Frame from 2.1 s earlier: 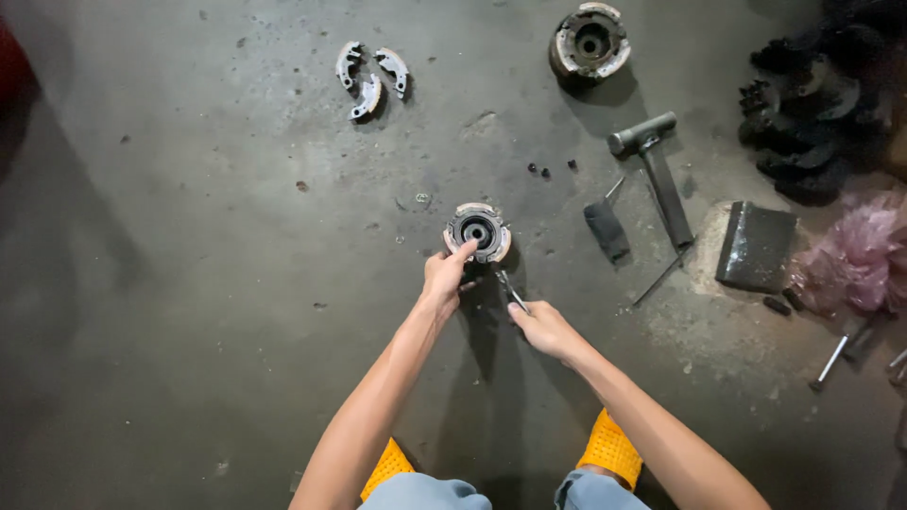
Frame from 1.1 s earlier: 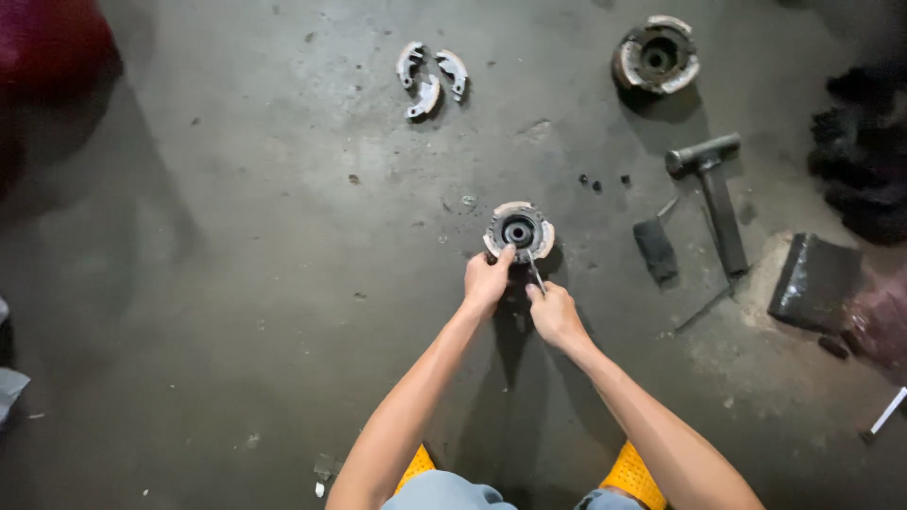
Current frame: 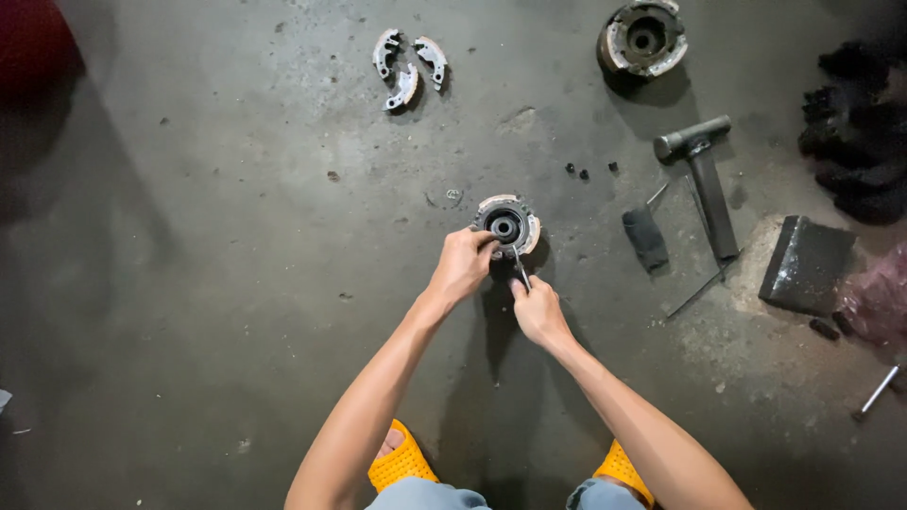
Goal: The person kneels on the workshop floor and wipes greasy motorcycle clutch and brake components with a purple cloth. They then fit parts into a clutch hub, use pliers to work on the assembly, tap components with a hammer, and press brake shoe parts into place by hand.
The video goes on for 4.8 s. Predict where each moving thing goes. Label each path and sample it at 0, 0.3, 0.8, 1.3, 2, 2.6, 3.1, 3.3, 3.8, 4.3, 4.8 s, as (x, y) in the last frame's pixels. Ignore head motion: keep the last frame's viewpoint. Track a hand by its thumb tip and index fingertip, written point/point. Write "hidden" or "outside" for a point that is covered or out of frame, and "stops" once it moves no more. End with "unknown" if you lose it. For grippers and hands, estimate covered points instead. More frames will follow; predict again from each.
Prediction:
metal pliers: (523, 273) (522, 271) (524, 267) (531, 278) (529, 246) (505, 238) (506, 244) (505, 243) (556, 236) (602, 237) (543, 290)
left hand: (496, 241)/(496, 231) (504, 242)/(499, 236) (509, 254)/(505, 240) (498, 257)/(504, 242) (457, 202)/(451, 188) (473, 221)/(473, 214) (488, 236)/(481, 228) (488, 236)/(481, 228) (438, 240)/(431, 222) (485, 289)/(503, 215) (506, 234)/(502, 243)
right hand: (516, 279)/(522, 287) (515, 279)/(521, 288) (516, 276)/(520, 285) (530, 290)/(542, 303) (531, 242)/(516, 250) (504, 244)/(505, 266) (504, 254)/(520, 280) (506, 251)/(519, 281) (556, 237)/(568, 264) (577, 239)/(572, 244) (542, 301)/(549, 322)

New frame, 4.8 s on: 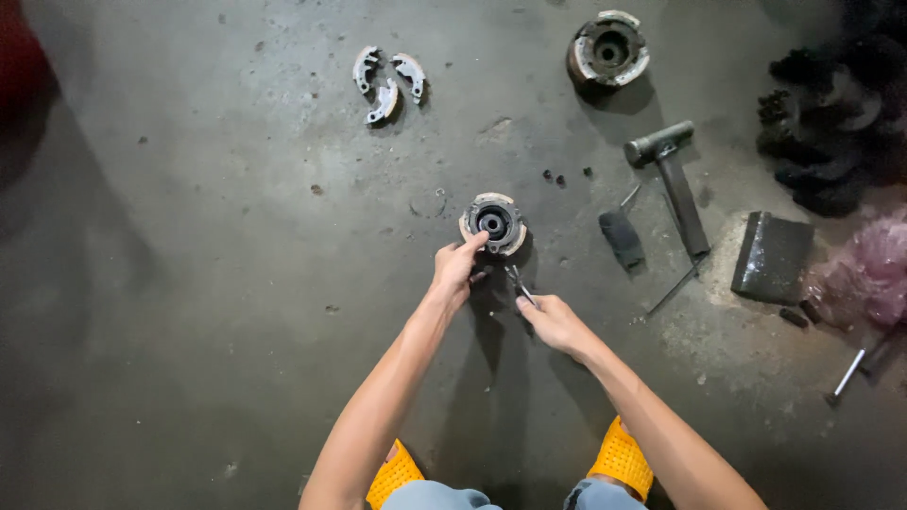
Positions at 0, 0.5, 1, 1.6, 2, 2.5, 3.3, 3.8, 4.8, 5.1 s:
metal pliers: (523, 289) (516, 284) (516, 284) (513, 278) (519, 277) (520, 276) (519, 280) (517, 279) (520, 261) (512, 263)
left hand: (485, 235)/(482, 244) (486, 245)/(485, 251) (487, 243)/(484, 250) (487, 243)/(486, 250) (473, 250)/(473, 261) (417, 242)/(407, 232) (499, 245)/(497, 240) (495, 267)/(498, 250) (444, 194)/(448, 188) (447, 202)/(445, 191)
right hand: (522, 300)/(530, 320) (513, 294)/(522, 316) (511, 293)/(522, 312) (507, 291)/(521, 301) (512, 286)/(521, 294) (515, 285)/(522, 300) (514, 291)/(519, 299) (514, 288)/(519, 294) (531, 265)/(513, 277) (521, 251)/(504, 265)

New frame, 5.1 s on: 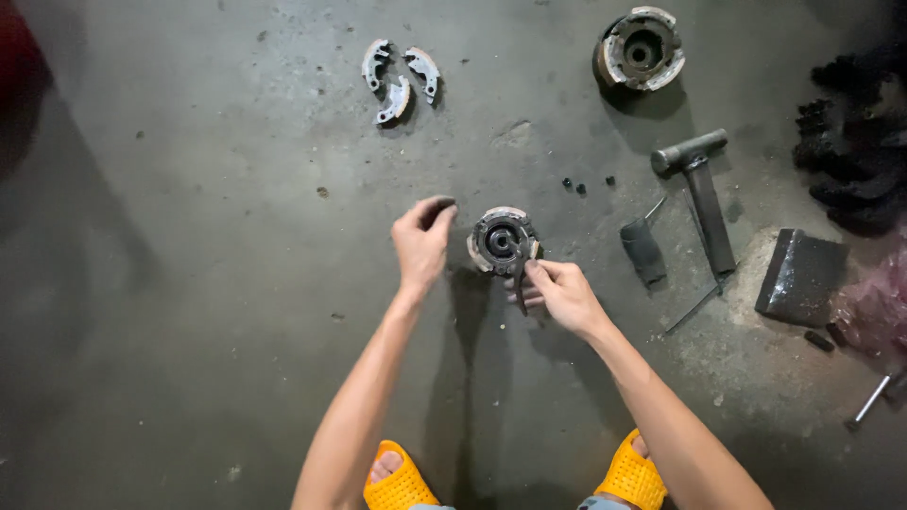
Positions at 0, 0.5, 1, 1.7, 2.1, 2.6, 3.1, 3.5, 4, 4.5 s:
metal pliers: (522, 275) (505, 272) (504, 279) (598, 274) (579, 272) (541, 296) (521, 287) (523, 285) (536, 287) (531, 289)
left hand: (455, 211)/(453, 198) (485, 260)/(482, 252) (491, 273)/(484, 267) (464, 257)/(459, 236) (499, 274)/(518, 215) (488, 245)/(487, 251) (490, 249)/(495, 254) (493, 250)/(499, 256) (434, 275)/(428, 270) (443, 284)/(443, 272)
right hand: (531, 264)/(512, 276) (507, 282)/(509, 296) (508, 287)/(514, 302) (579, 279)/(581, 282) (574, 286)/(563, 290) (541, 307)/(551, 330) (518, 298)/(527, 309) (510, 302)/(524, 310) (527, 293)/(540, 308) (524, 295)/(534, 311)

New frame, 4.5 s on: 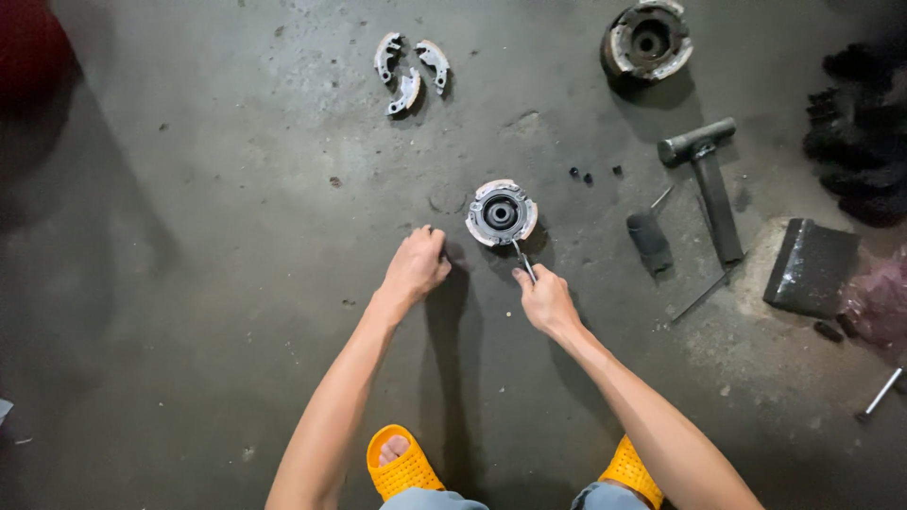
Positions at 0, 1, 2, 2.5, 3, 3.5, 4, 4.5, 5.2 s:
clutch assembly with pale shoes: (502, 213) (508, 216) (530, 236) (531, 240) (535, 243) (541, 243) (524, 231) (536, 234) (535, 235)
metal pliers: (526, 264) (530, 267) (567, 283) (562, 279) (556, 275) (569, 280) (607, 293) (569, 282) (560, 269)
left hand: (439, 259)/(439, 247) (510, 233)/(506, 227) (511, 279)/(524, 258) (517, 282)/(529, 263) (522, 285)/(532, 266) (528, 288)/(538, 267) (558, 250)/(507, 202) (518, 282)/(519, 241) (513, 276)/(526, 258)
right hand: (518, 269)/(529, 285) (524, 275)/(534, 285) (565, 266)/(567, 287) (557, 262)/(566, 284) (556, 269)/(567, 287) (572, 274)/(595, 293) (607, 286)/(608, 307) (564, 270)/(573, 290) (563, 263)/(583, 265)

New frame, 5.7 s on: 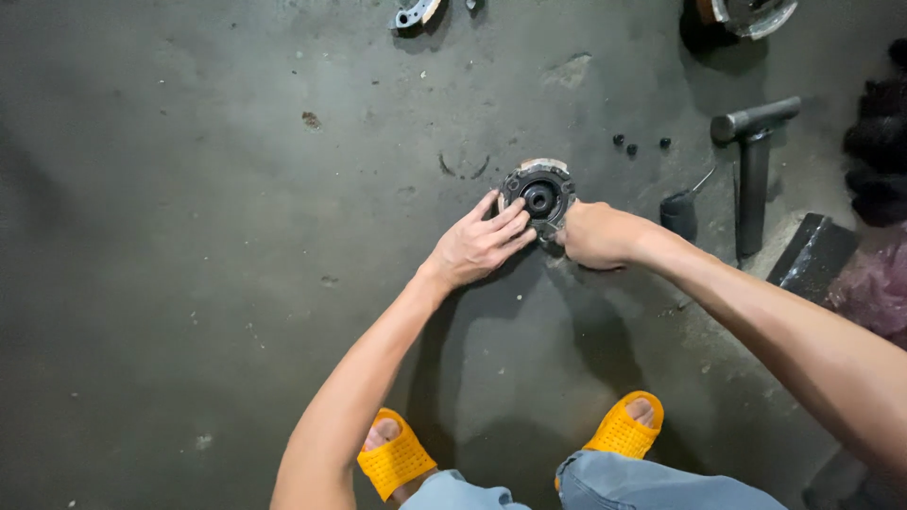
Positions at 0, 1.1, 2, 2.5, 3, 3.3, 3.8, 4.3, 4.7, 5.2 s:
clutch assembly with pale shoes: (539, 198) (538, 184) (536, 191) (537, 192) (539, 192) (540, 192) (528, 185) (515, 178) (510, 162) (511, 164)
metal pliers: (558, 244) (553, 238) (548, 244) (550, 248) (550, 241) (547, 237) (529, 201) (554, 208) (510, 184) (542, 188)
left hand: (509, 252)/(529, 232) (503, 227)/(515, 205) (501, 237)/(522, 220) (501, 234)/(521, 217) (504, 236)/(525, 219) (503, 237)/(523, 221) (481, 217)/(490, 198) (494, 231)/(529, 144) (490, 204)/(477, 130) (511, 207)/(514, 115)
right hand: (561, 239)/(578, 243) (556, 222)/(562, 249) (549, 231)/(556, 260) (551, 228)/(550, 254) (552, 233)/(568, 256) (552, 232)/(560, 248) (542, 232)/(546, 234) (571, 237)/(569, 240) (529, 211)/(535, 212) (561, 215)/(559, 223)

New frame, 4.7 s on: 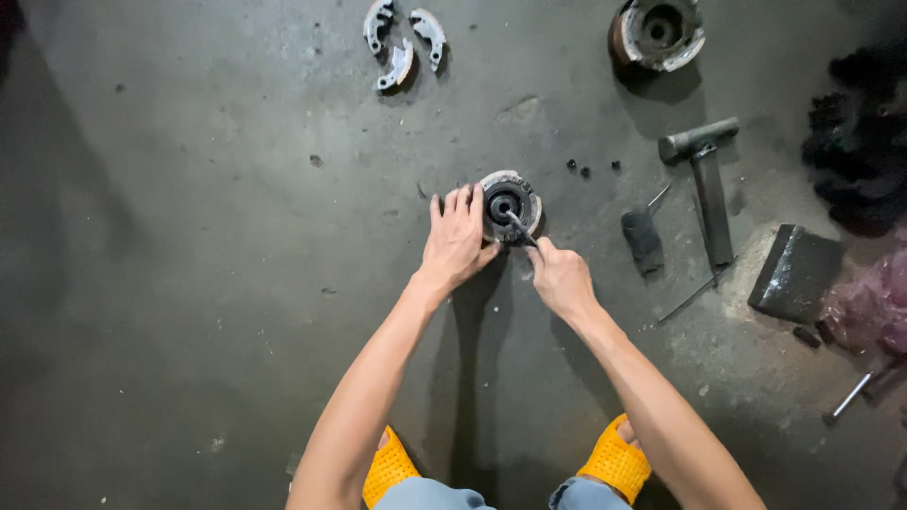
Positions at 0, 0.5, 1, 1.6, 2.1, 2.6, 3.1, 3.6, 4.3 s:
clutch assembly with pale shoes: (506, 207) (504, 208) (509, 204) (517, 234) (779, 88) outside outside stops
metal pliers: (524, 232) (555, 235) (544, 230) (572, 289) stops
black clutch hub: hidden hidden hidden outside outside outside outside outside (498, 233)
left hand: (496, 247)/(476, 183) (514, 248)/(504, 167) (506, 244)/(486, 173) (417, 265)/(426, 206) (502, 165)/(530, 71) (490, 164)/(515, 103) (492, 159)/(512, 107) (486, 161)/(509, 90) (437, 243)/(447, 197)
right hand: (531, 251)/(538, 252) (561, 253)/(562, 261) (554, 248)/(563, 252) (486, 262)/(496, 193) (719, 120)/(819, 38) outside outside outside (533, 239)/(565, 183)

